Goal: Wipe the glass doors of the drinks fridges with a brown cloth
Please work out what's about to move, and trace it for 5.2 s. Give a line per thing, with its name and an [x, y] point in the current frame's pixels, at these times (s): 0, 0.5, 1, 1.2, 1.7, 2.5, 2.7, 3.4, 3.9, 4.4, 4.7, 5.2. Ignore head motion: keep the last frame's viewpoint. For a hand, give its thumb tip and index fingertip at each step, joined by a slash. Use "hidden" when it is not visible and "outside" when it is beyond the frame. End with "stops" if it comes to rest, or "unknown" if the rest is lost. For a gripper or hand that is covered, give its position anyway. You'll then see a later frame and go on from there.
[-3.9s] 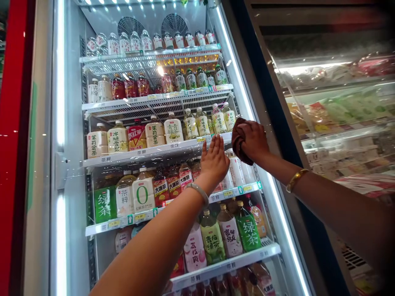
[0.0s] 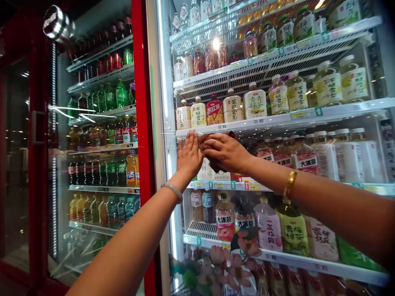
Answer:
brown cloth: [215, 151] [198, 147] [188, 137] [188, 139] [199, 144] [198, 146] [210, 150] [213, 153] [222, 155] [235, 169] [241, 152] [239, 142]
left hand: [199, 150]/[197, 134] [190, 151]/[188, 136] [185, 151]/[176, 133] [192, 154]/[185, 136] [201, 154]/[201, 140] [197, 153]/[198, 144] [218, 162]/[215, 153] [212, 157]/[216, 145] [225, 159]/[224, 156] [236, 170]/[243, 160] [243, 158]/[247, 145] [238, 147]/[240, 134]
right hand: [210, 157]/[202, 152] [194, 152]/[187, 145] [181, 139]/[175, 134] [189, 153]/[181, 136] [213, 144]/[206, 130] [214, 148]/[209, 135] [217, 148]/[209, 135] [230, 149]/[224, 134] [236, 147]/[233, 131] [244, 147]/[238, 132] [249, 146]/[247, 129] [249, 148]/[246, 131]

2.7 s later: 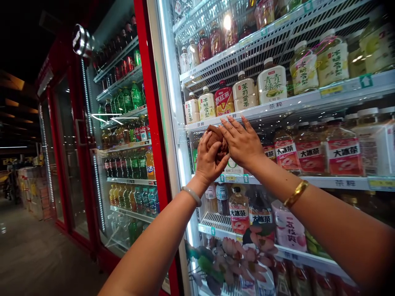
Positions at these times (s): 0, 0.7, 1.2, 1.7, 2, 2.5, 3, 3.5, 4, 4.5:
brown cloth: [217, 142] [220, 145] [231, 147] [244, 161] [251, 143] [248, 131] [256, 126] [265, 121] [264, 139] [308, 154]
left hand: [226, 154]/[222, 145] [220, 149]/[223, 136] [233, 151]/[232, 148] [246, 162]/[253, 151] [254, 149]/[257, 134] [248, 137]/[250, 122] [254, 130]/[258, 114] [262, 126]/[268, 108] [264, 142]/[271, 127] [310, 160]/[328, 149]
right hand: [225, 140]/[215, 126] [238, 139]/[232, 123] [245, 137]/[241, 119] [255, 136]/[248, 120] [261, 135]/[258, 116] [261, 137]/[258, 118] [288, 132]/[286, 107] [290, 131]/[294, 104] [308, 129]/[302, 108] [324, 122]/[324, 98]

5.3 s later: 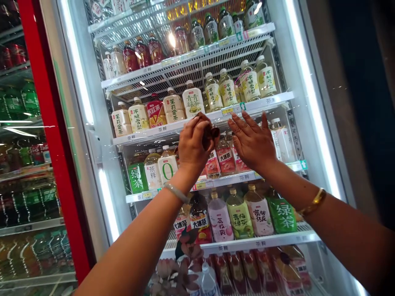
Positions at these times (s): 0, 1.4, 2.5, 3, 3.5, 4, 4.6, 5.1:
brown cloth: [207, 136] [248, 117] [285, 118] [291, 104] [296, 116] [297, 133] [279, 135] [263, 164]
left hand: [211, 135]/[209, 123] [251, 120]/[253, 103] [293, 122]/[296, 93] [276, 138]/[274, 112] [268, 144]/[269, 119] [267, 150]/[266, 127] [235, 160]/[231, 138] [229, 167]/[226, 147]
right hand: [234, 137]/[225, 121] [277, 121]/[270, 103] [295, 145]/[298, 110] [285, 113]/[285, 96] [291, 126]/[290, 115] [291, 144]/[290, 133] [274, 144]/[272, 132] [259, 171]/[257, 165]

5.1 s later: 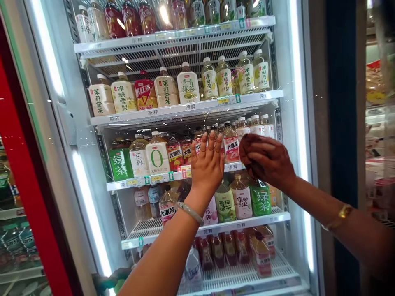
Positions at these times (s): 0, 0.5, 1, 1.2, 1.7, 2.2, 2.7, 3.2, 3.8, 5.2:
brown cloth: [252, 154] [235, 164] [232, 189] [244, 186] [234, 203] [220, 206] [203, 213] [203, 203] [203, 207] [218, 201]
left hand: [221, 156]/[221, 135] [219, 161]/[217, 141] [213, 185]/[211, 168] [213, 197]/[211, 181] [206, 206]/[206, 190] [195, 208]/[194, 192] [189, 216]/[187, 201] [190, 216]/[187, 201] [189, 217]/[187, 201] [193, 216]/[187, 201]
right hand: [247, 160]/[246, 155] [235, 169]/[231, 166] [233, 197]/[229, 193] [240, 193]/[238, 189] [231, 206]/[229, 204] [220, 213]/[216, 211] [202, 225]/[196, 221] [197, 218]/[192, 211] [199, 221]/[195, 218] [214, 212]/[211, 208]

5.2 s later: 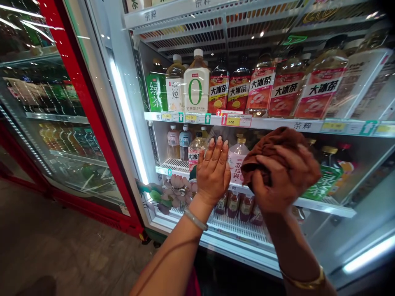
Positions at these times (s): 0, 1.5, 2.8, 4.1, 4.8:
brown cloth: [269, 156] [260, 163] [278, 159] [243, 168] [254, 161]
right hand: [256, 168]/[256, 161] [252, 177]/[252, 171] [266, 172]/[264, 165] [233, 180]/[230, 178] [249, 176]/[248, 170]

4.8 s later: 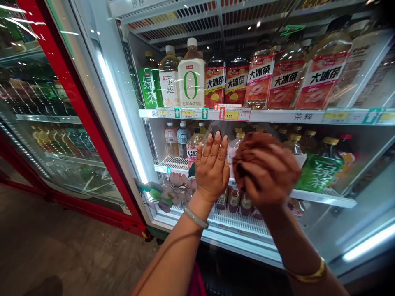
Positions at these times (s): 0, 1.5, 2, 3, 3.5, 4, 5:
brown cloth: [254, 155] [250, 157] [279, 154] [332, 155] [306, 165] [295, 170] [310, 164]
left hand: [224, 161]/[226, 139] [224, 161]/[226, 139] [225, 162]/[226, 139] [266, 175]/[273, 148] [273, 173]/[281, 149] [273, 173]/[286, 149] [273, 174]/[288, 151]
right hand: [250, 171]/[249, 165] [242, 173]/[239, 166] [264, 170]/[264, 162] [308, 172]/[317, 161] [299, 181]/[301, 178] [286, 188]/[286, 185] [296, 183]/[295, 179]

